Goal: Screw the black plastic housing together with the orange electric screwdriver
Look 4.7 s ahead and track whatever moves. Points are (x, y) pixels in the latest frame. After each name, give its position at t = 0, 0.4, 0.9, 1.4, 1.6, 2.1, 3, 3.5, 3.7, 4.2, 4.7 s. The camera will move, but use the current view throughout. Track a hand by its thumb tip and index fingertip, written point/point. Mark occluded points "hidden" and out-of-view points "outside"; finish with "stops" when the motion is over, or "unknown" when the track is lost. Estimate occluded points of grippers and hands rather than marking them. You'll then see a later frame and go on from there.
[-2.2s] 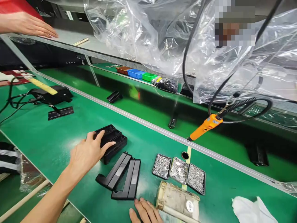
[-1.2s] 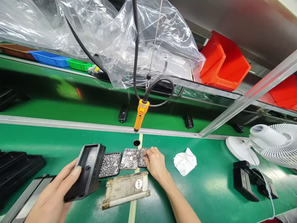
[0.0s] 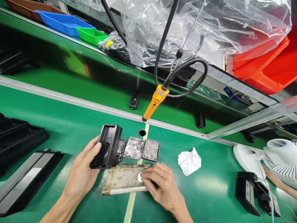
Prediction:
black plastic housing: (107, 147) (107, 148) (125, 169) (150, 172) (147, 174) (139, 179) (141, 180) (143, 179) stops
left hand: (101, 142)/(102, 133) (101, 142)/(102, 133) (119, 158)/(122, 140) (137, 176)/(135, 144) (134, 178)/(134, 158) (125, 187)/(130, 166) (126, 184)/(132, 164) (140, 147)/(138, 151) (138, 144)/(137, 146) (137, 160)/(136, 161) (130, 178)/(138, 176)
right hand: (144, 179)/(141, 177) (145, 179)/(141, 177) (131, 190)/(137, 167) (153, 191)/(163, 162) (157, 186)/(162, 160) (151, 189)/(150, 168) (155, 189)/(150, 168) (164, 175)/(158, 160) (162, 172)/(158, 159) (162, 168)/(158, 159) (161, 167)/(158, 159)

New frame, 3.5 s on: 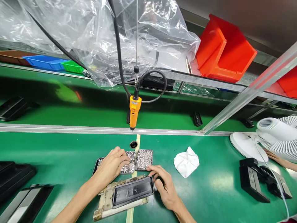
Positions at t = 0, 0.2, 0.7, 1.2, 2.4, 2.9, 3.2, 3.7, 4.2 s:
orange electric screwdriver: (135, 112) (135, 112) (135, 112) (135, 112) (135, 112) (135, 112) (134, 116) (155, 137) (147, 146)
small metal washer: hidden hidden hidden (126, 193) (135, 190) stops
left hand: (131, 159)/(130, 164) (127, 157)/(129, 159) (124, 173)/(125, 175) (119, 193)/(128, 189) (102, 168)/(105, 167) (103, 164)/(106, 168) (106, 163)/(110, 164) (120, 171)/(120, 173) (119, 173)/(120, 175)
right hand: (156, 182)/(149, 168) (153, 180)/(149, 167) (154, 175)/(149, 167) (154, 175)/(150, 167) (155, 174)/(149, 168) (144, 135)/(146, 127) (125, 119)/(130, 114) (147, 130)/(142, 127) (133, 143)/(129, 141)

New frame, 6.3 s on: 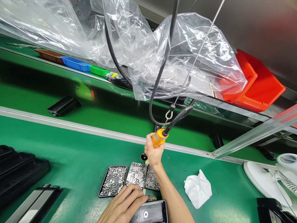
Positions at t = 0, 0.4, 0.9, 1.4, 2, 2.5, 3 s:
black plastic housing: (148, 214) (148, 214) hidden hidden (145, 216) (144, 217) (143, 220)
orange electric screwdriver: (157, 141) (156, 141) (159, 139) (161, 140) (190, 180) (179, 201) (174, 219)
right hand: (147, 137)/(148, 138) (146, 137)/(147, 138) (147, 134)/(152, 134) (149, 133)/(152, 133) (182, 165)/(175, 164) (165, 190)/(160, 186) (159, 210)/(153, 202)

